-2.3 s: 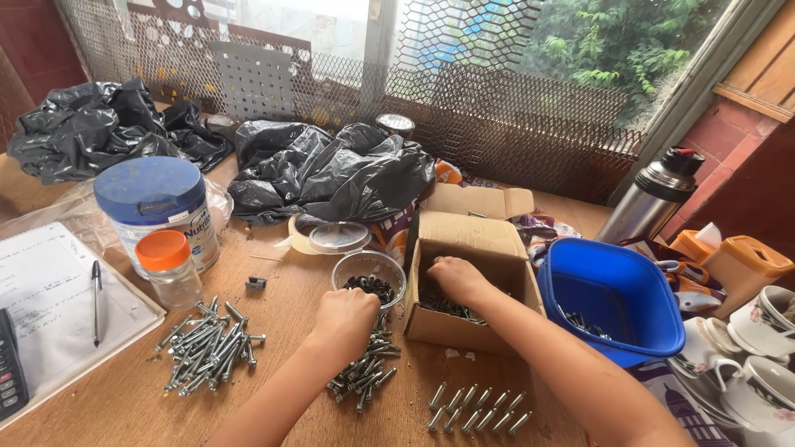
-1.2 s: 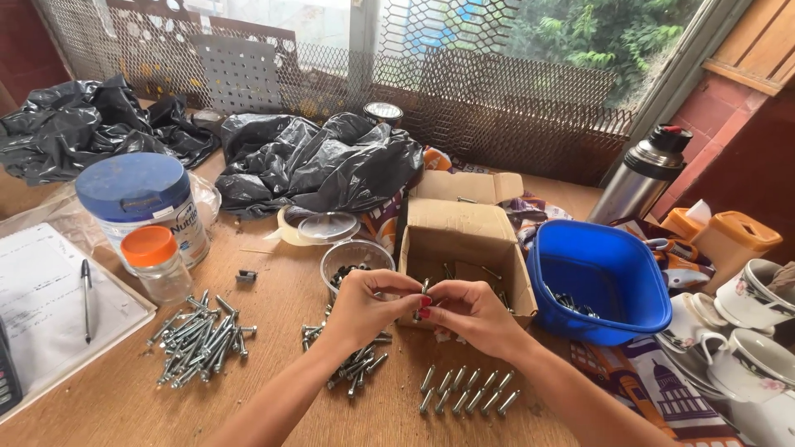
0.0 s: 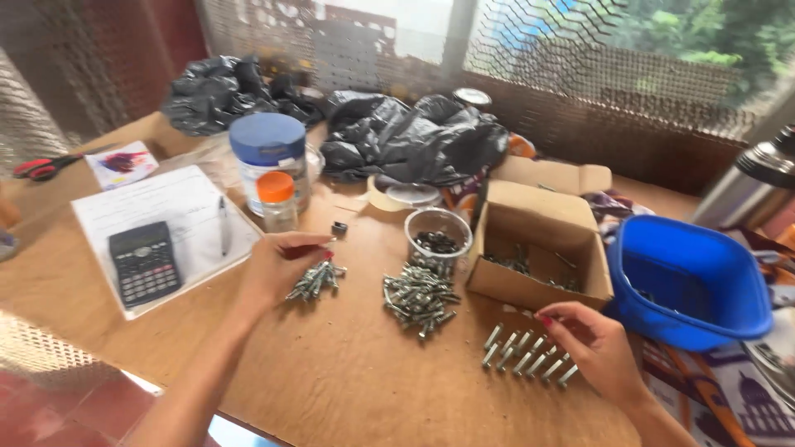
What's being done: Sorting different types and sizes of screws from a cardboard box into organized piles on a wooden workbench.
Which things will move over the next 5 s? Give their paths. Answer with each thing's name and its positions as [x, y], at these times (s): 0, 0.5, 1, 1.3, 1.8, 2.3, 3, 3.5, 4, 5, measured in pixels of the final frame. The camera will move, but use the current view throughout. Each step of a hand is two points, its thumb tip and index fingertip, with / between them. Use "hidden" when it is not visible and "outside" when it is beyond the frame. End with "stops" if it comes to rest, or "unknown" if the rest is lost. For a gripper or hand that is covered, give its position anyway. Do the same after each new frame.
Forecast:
left hand: [331, 258]/[335, 243] [294, 273]/[296, 266] [337, 219]/[338, 210] [486, 244]/[492, 238] [507, 260]/[514, 262] [499, 253]/[498, 255] [503, 279]/[511, 265] [400, 292]/[401, 291] [475, 289]/[469, 283] [550, 284]/[545, 275]
right hand: [548, 327]/[539, 316] [551, 327]/[543, 315] [598, 280]/[586, 271] [597, 261]/[591, 253] [568, 271]/[565, 263] [567, 271]/[561, 262] [554, 272]/[548, 263] [566, 275]/[560, 266] [592, 270]/[586, 260] [639, 259]/[631, 251]

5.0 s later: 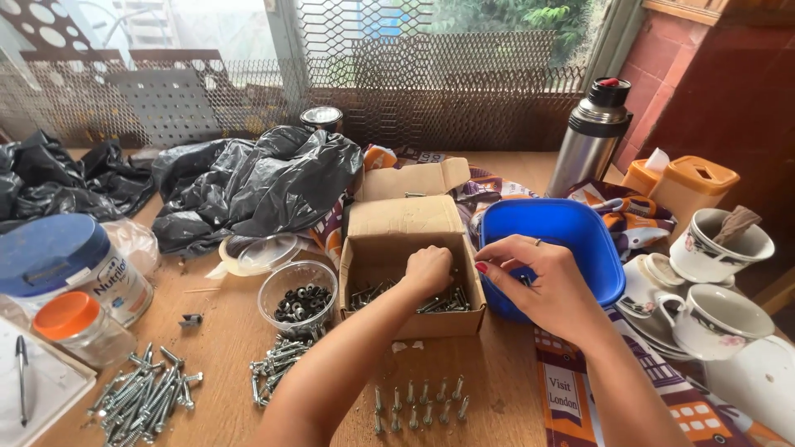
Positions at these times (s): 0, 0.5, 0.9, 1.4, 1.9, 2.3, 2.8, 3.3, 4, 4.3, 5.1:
open cardboard box: [409, 267] [409, 267] [409, 267] [409, 267] [409, 267] [409, 267] [409, 267] [408, 278] [412, 285] [412, 283] [405, 275]
short silver screw: hidden [444, 279] [413, 279] hidden hidden hidden hidden hidden hidden hidden hidden
left hand: [449, 281]/[443, 273] [445, 266]/[446, 262] [410, 271]/[408, 251] [301, 325]/[309, 322] [282, 341]/[296, 339] [278, 336]/[290, 339] [334, 333]/[372, 307] [350, 358]/[363, 369] [355, 374]/[365, 383] [357, 373]/[367, 381] [357, 349]/[373, 353]
right hand: [483, 265]/[473, 259] [481, 270]/[470, 261] [463, 279]/[451, 269] [443, 299]/[436, 292] [436, 305]/[431, 303] [441, 304]/[436, 302] [443, 308]/[439, 301] [448, 337]/[445, 344] [432, 326]/[428, 326] [426, 332]/[425, 336] [417, 300]/[409, 297]

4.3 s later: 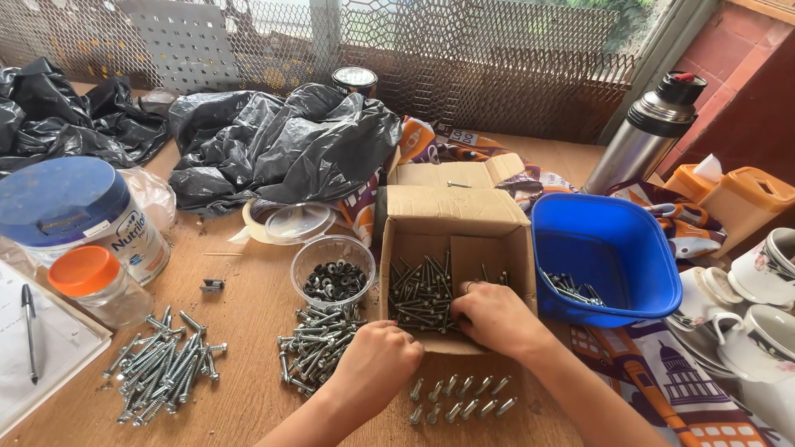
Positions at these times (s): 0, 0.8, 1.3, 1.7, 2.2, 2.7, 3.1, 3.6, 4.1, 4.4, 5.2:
thick silver bolt: hidden [475, 293] [489, 373] [463, 432] [445, 437] [442, 430] stops
short silver screw: hidden hidden hidden hidden hidden hidden [443, 285] [407, 303] hidden hidden hidden
left hand: [393, 357]/[403, 367] [397, 334]/[413, 339] [421, 311]/[412, 315] [401, 288]/[404, 294] [403, 279]/[410, 280] [399, 273]/[406, 280] [425, 284]/[435, 284] [401, 300]/[413, 268] [324, 333]/[331, 339] [314, 335]/[331, 338] [339, 327]/[324, 323]
right hand: [463, 321]/[460, 325] [475, 292]/[465, 287] [492, 369]/[470, 353] [469, 430]/[458, 432] [452, 428]/[453, 429] [536, 351]/[528, 347] [530, 330]/[523, 329] [501, 327]/[494, 326] [501, 289]/[496, 282] [486, 292]/[487, 290] [485, 297]/[479, 295]

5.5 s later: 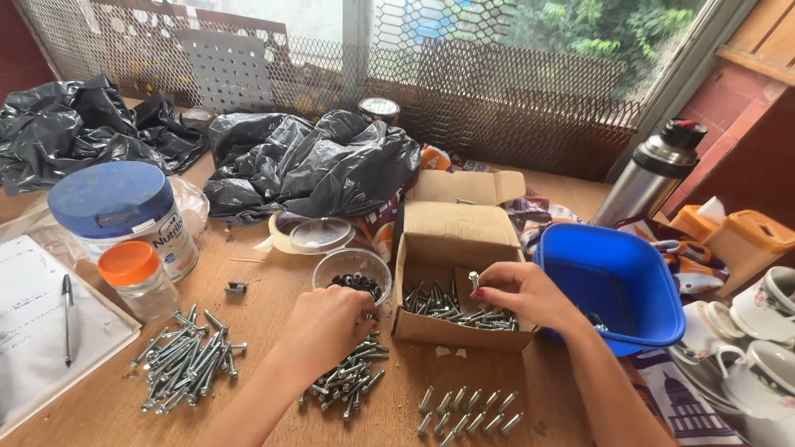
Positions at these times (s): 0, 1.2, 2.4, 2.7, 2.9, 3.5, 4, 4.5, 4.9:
short silver screw: hidden hidden [478, 299] [466, 300] [443, 323] [407, 322] hidden hidden hidden
left hand: [365, 319]/[368, 321] [309, 318]/[327, 338] [356, 338]/[334, 336] [396, 325]/[392, 326] [428, 332]/[421, 316] [397, 327]/[405, 323] [308, 323]/[327, 330] [316, 324]/[328, 333] [358, 341]/[336, 334]
right hand: [479, 292]/[475, 290] [478, 290]/[474, 284] [479, 303]/[477, 302] [475, 293]/[464, 287] [459, 318]/[449, 307] [453, 305]/[449, 289] [480, 310]/[480, 303] [478, 326]/[475, 312] [491, 318]/[474, 296]

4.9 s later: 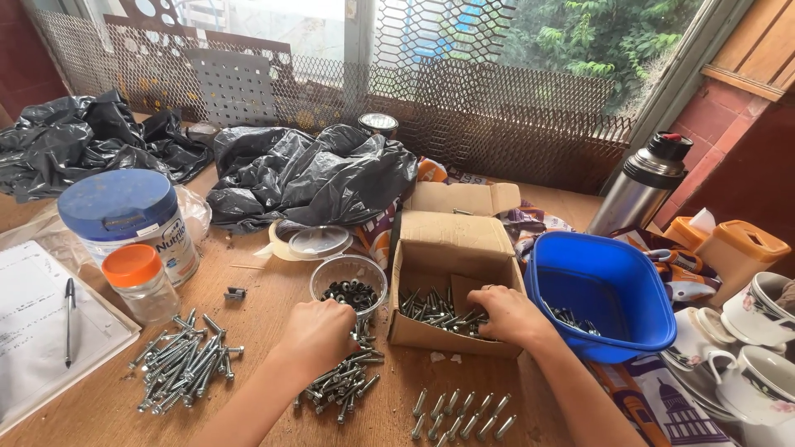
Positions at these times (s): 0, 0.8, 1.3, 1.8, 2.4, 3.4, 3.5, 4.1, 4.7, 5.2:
short silver screw: hidden [468, 295] [430, 324] hidden hidden hidden hidden hidden hidden hidden
short silver screw: hidden hidden hidden hidden hidden [448, 304] [444, 312] [377, 325] hidden hidden
left hand: [355, 348]/[333, 341] [373, 349]/[355, 342] [417, 340]/[419, 328] [312, 324]/[337, 342] [318, 333]/[331, 346] [381, 333]/[372, 330] [386, 333]/[381, 332] [330, 319]/[358, 336] [319, 327]/[326, 332] [322, 332]/[327, 333]
right hand: [487, 327]/[470, 305] [471, 301]/[464, 290] [435, 327]/[433, 311] [450, 309]/[449, 305] [471, 343]/[467, 343] [459, 310]/[457, 300] [453, 316]/[451, 297] [452, 312]/[445, 299] [481, 326]/[474, 313] [481, 330]/[474, 322]

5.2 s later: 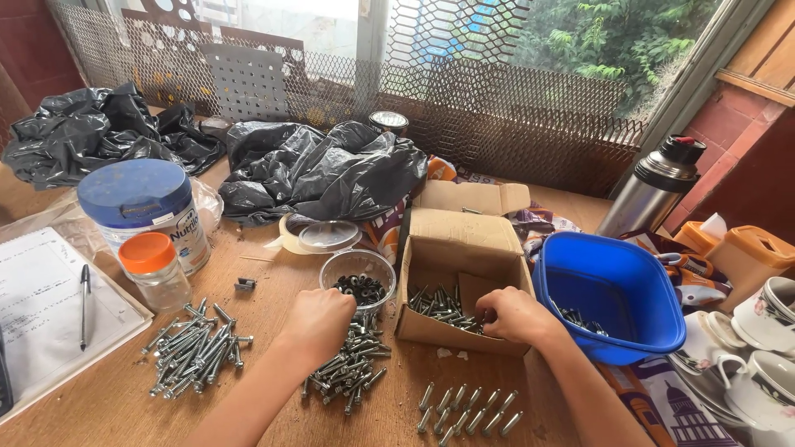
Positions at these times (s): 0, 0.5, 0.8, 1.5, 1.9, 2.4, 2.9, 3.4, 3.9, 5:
short silver screw: hidden hidden [469, 296] [368, 319] hidden hidden hidden hidden hidden hidden
short silver screw: hidden hidden hidden hidden hidden hidden [473, 305] [444, 307] [405, 323] hidden
left hand: [329, 328]/[334, 328] [366, 341]/[353, 335] [395, 331]/[394, 325] [352, 323]/[360, 321] [337, 329]/[346, 330] [329, 313]/[336, 316] [353, 315]/[368, 311] [417, 315]/[426, 305] [407, 314]/[417, 306] [343, 324]/[330, 322]
right hand: [488, 330]/[480, 322] [504, 299]/[491, 304] [482, 283]/[481, 277] [466, 292]/[462, 281] [493, 295]/[482, 294] [491, 321]/[486, 313] [488, 309]/[483, 303] [453, 321]/[440, 316] [445, 325]/[432, 312] [482, 338]/[475, 322]

